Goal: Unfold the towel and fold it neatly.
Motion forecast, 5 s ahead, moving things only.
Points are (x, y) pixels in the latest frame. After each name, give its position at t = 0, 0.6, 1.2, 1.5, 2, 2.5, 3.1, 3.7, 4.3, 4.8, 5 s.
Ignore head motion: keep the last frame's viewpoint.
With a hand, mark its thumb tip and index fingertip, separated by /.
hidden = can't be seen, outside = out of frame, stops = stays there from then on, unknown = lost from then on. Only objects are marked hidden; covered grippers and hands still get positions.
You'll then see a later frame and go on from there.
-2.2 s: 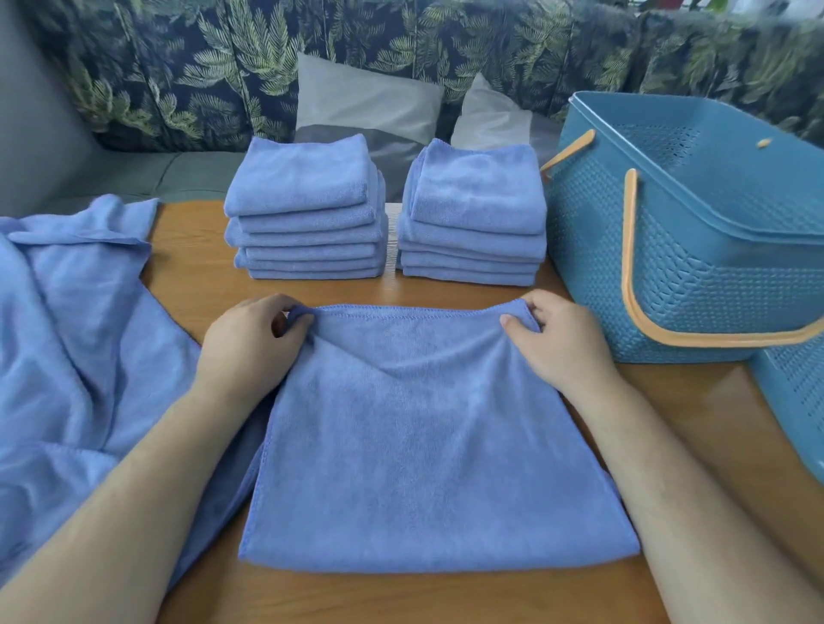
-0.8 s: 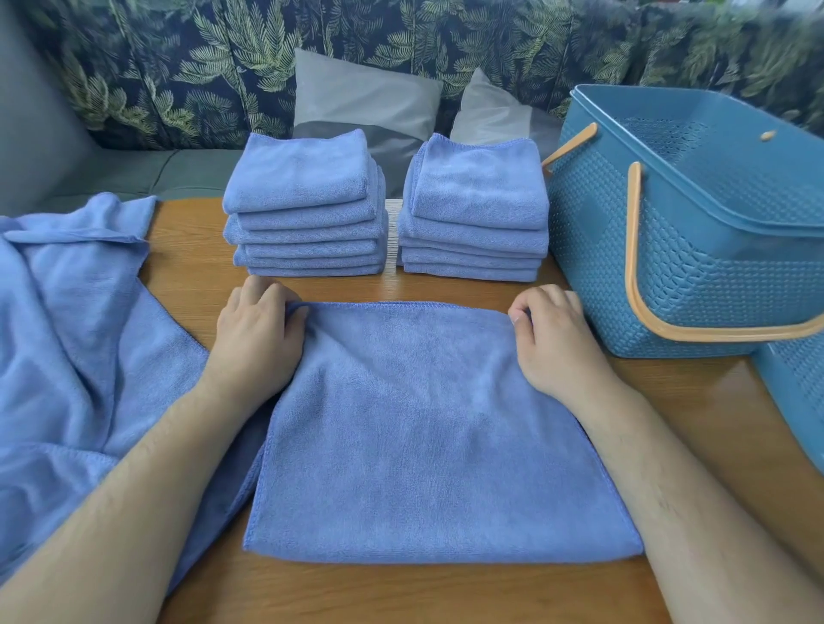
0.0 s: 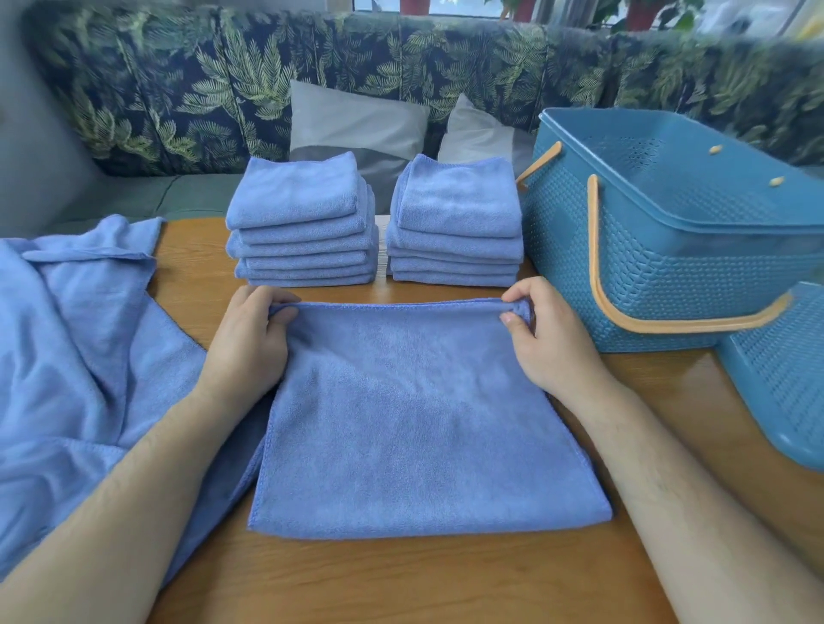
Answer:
blue microfiber towel: (418, 414) (394, 283) (409, 420) (426, 539) (421, 438) (411, 422) (416, 428) (428, 415) (431, 463) (432, 469) (430, 480)
left hand: (284, 310)/(294, 302) (178, 103)/(152, 105) (208, 415)/(204, 420) (214, 539)/(209, 530) (272, 383)/(293, 375) (289, 395)/(300, 363) (402, 402)/(409, 349) (414, 413)/(428, 371) (426, 442)/(414, 424) (420, 494)/(422, 428) outside/(429, 490)
right hand: (509, 314)/(508, 299) (589, 128)/(592, 116) (606, 435)/(593, 424) (643, 550)/(676, 554) (546, 383)/(534, 375) (515, 394)/(520, 355) (419, 413)/(429, 358) (437, 397)/(445, 349) (455, 431)/(423, 399) (469, 501)/(449, 443) (470, 507)/(447, 455)

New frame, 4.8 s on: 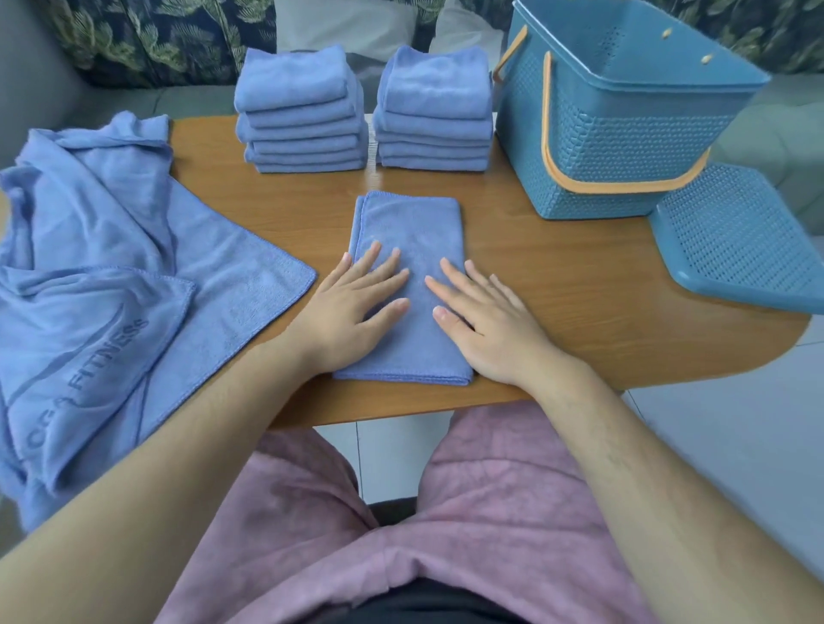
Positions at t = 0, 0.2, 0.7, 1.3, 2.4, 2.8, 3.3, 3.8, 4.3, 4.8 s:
blue microfiber towel: (412, 289) (409, 289) (405, 287) (404, 274) (414, 298) (413, 292) (413, 289) (406, 279) (437, 40) (435, 77)
left hand: (402, 300)/(404, 264) (407, 360)/(409, 297) (403, 374)/(408, 341) (385, 363)/(393, 316) (371, 314)/(378, 287) (369, 307)/(374, 289) (383, 317)/(383, 279) (373, 303)/(379, 264) (401, 46)/(409, 15) (434, 71)/(429, 68)
right hand: (438, 309)/(425, 276) (439, 311)/(423, 282) (428, 343)/(420, 317) (452, 324)/(439, 321) (448, 310)/(446, 261) (464, 282)/(462, 255) (424, 312)/(445, 272) (430, 297)/(439, 248) (471, 58)/(480, 16) (448, 71)/(451, 60)

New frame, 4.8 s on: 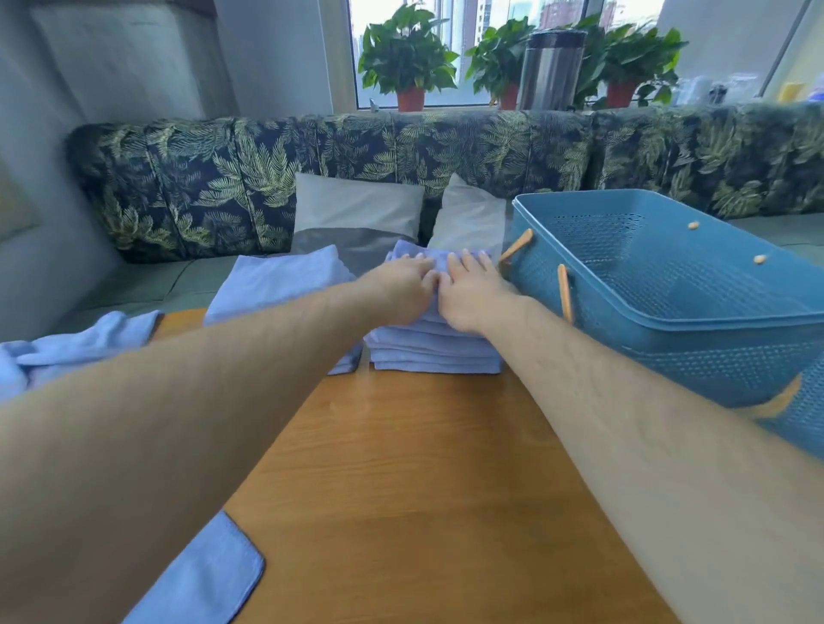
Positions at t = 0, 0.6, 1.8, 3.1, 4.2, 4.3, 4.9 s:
blue microfiber towel with lettering: (64, 350) (64, 350) outside (218, 580) (348, 604) (352, 610) (372, 487)
left hand: (433, 271)/(429, 263) (322, 357)/(343, 347) outside (278, 606)/(293, 602) (317, 550)/(274, 558) (314, 545)/(279, 575) outside
right hand: (448, 270)/(452, 254) (337, 366)/(341, 348) outside/(58, 579) (329, 555)/(325, 524) (478, 509)/(498, 538) (480, 509)/(501, 551) (611, 277)/(579, 337)

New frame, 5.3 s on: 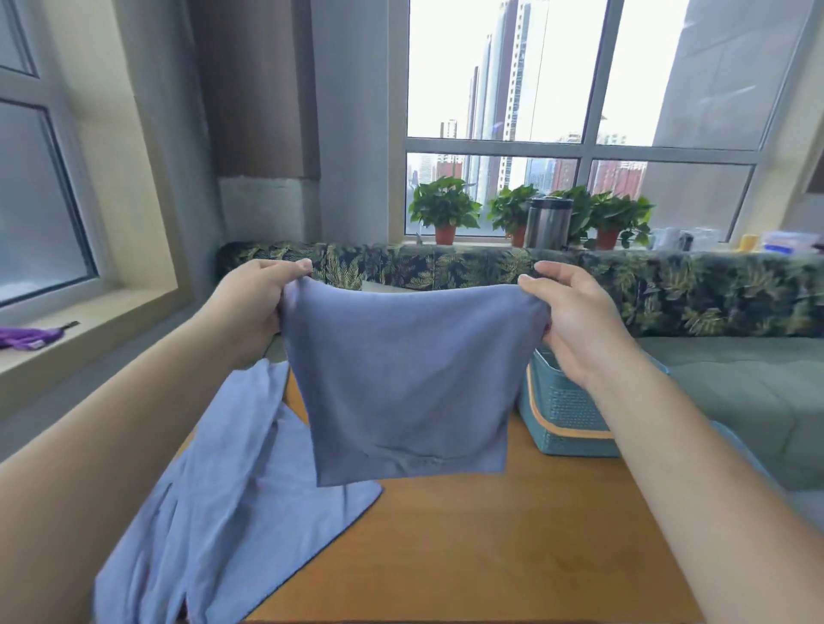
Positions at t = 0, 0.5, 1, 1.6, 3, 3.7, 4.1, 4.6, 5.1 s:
blue microfiber towel with lettering: (409, 380) (415, 445) (414, 364) (413, 471) (421, 518) (418, 505) stops
left hand: (310, 265)/(308, 276) (338, 326)/(335, 311) (332, 332)/(324, 335) (332, 497)/(321, 510) (407, 439)/(403, 432) (370, 432)/(361, 435) (362, 415)/(354, 419) (355, 417)/(352, 421) (355, 423)/(355, 424)
right hand: (520, 279)/(530, 272) (513, 332)/(510, 308) (509, 341)/(503, 346) (509, 504)/(507, 509) (416, 444)/(416, 433) (464, 461)/(471, 449) (460, 427)/(469, 428) (470, 423)/(474, 428) (464, 427)/(469, 428)

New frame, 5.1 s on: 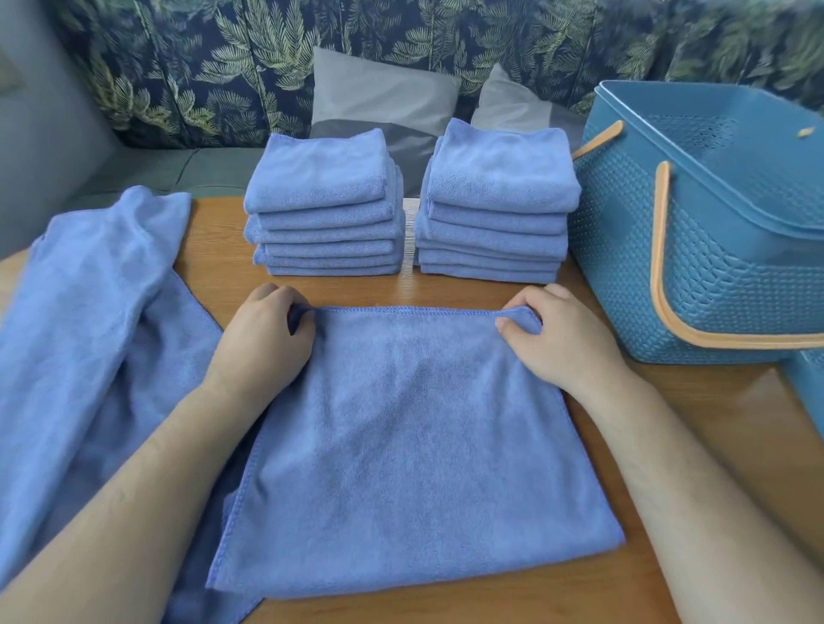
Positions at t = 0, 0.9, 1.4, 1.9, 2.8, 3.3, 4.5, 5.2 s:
blue microfiber towel with lettering: (418, 444) (415, 432) (415, 429) (412, 386) (447, 510) (454, 434) (463, 413) (443, 454)
left hand: (303, 313)/(305, 316) (289, 307)/(298, 303) (293, 297)/(297, 300) (248, 215)/(249, 210) (218, 501)/(216, 526) (315, 330)/(317, 338) (462, 399)/(459, 355) (417, 436)/(404, 377)
right hand: (499, 318)/(508, 317) (511, 290)/(526, 292) (516, 286)/(525, 291) (558, 231)/(565, 216) (653, 570)/(651, 560) (606, 383)/(609, 381) (506, 404)/(467, 355) (445, 440)/(423, 401)

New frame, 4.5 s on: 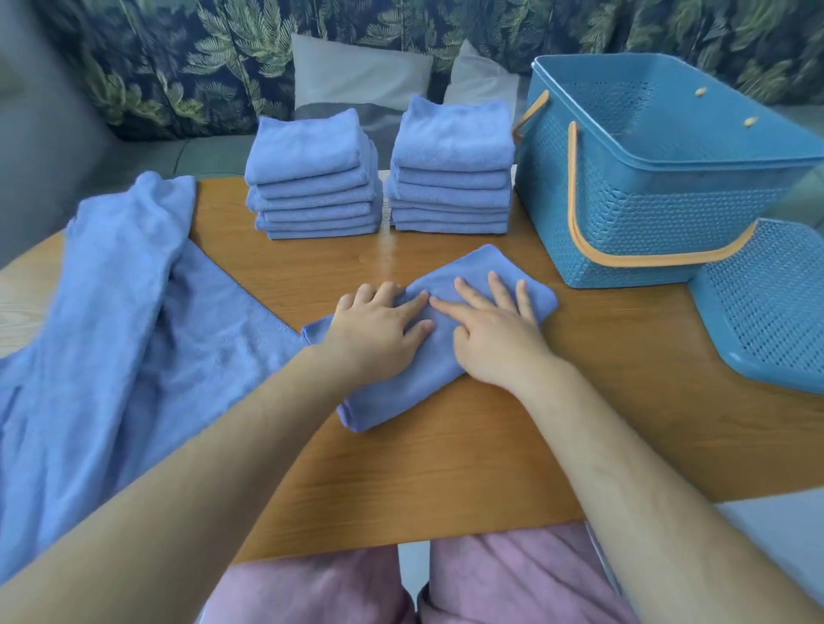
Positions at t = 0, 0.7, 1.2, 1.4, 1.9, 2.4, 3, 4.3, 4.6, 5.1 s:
blue microfiber towel with lettering: (431, 335) (414, 360) (412, 366) (413, 369) (412, 359) (415, 407) (426, 401) (428, 403) (427, 402) (426, 415)
left hand: (428, 321)/(427, 291) (393, 346)/(382, 306) (424, 486)/(420, 403) (425, 475)/(423, 433) (408, 447)/(398, 423) (347, 391)/(359, 364) (388, 441)/(387, 391) (417, 479)/(420, 390) (366, 461)/(395, 404) (364, 391)/(376, 368)
right hand: (463, 324)/(433, 290) (413, 346)/(397, 322) (439, 425)/(424, 388) (440, 436)/(422, 419) (472, 430)/(462, 413) (477, 397)/(485, 365) (474, 457)/(460, 400) (439, 479)/(437, 377) (488, 469)/(450, 413) (504, 408)/(505, 372)

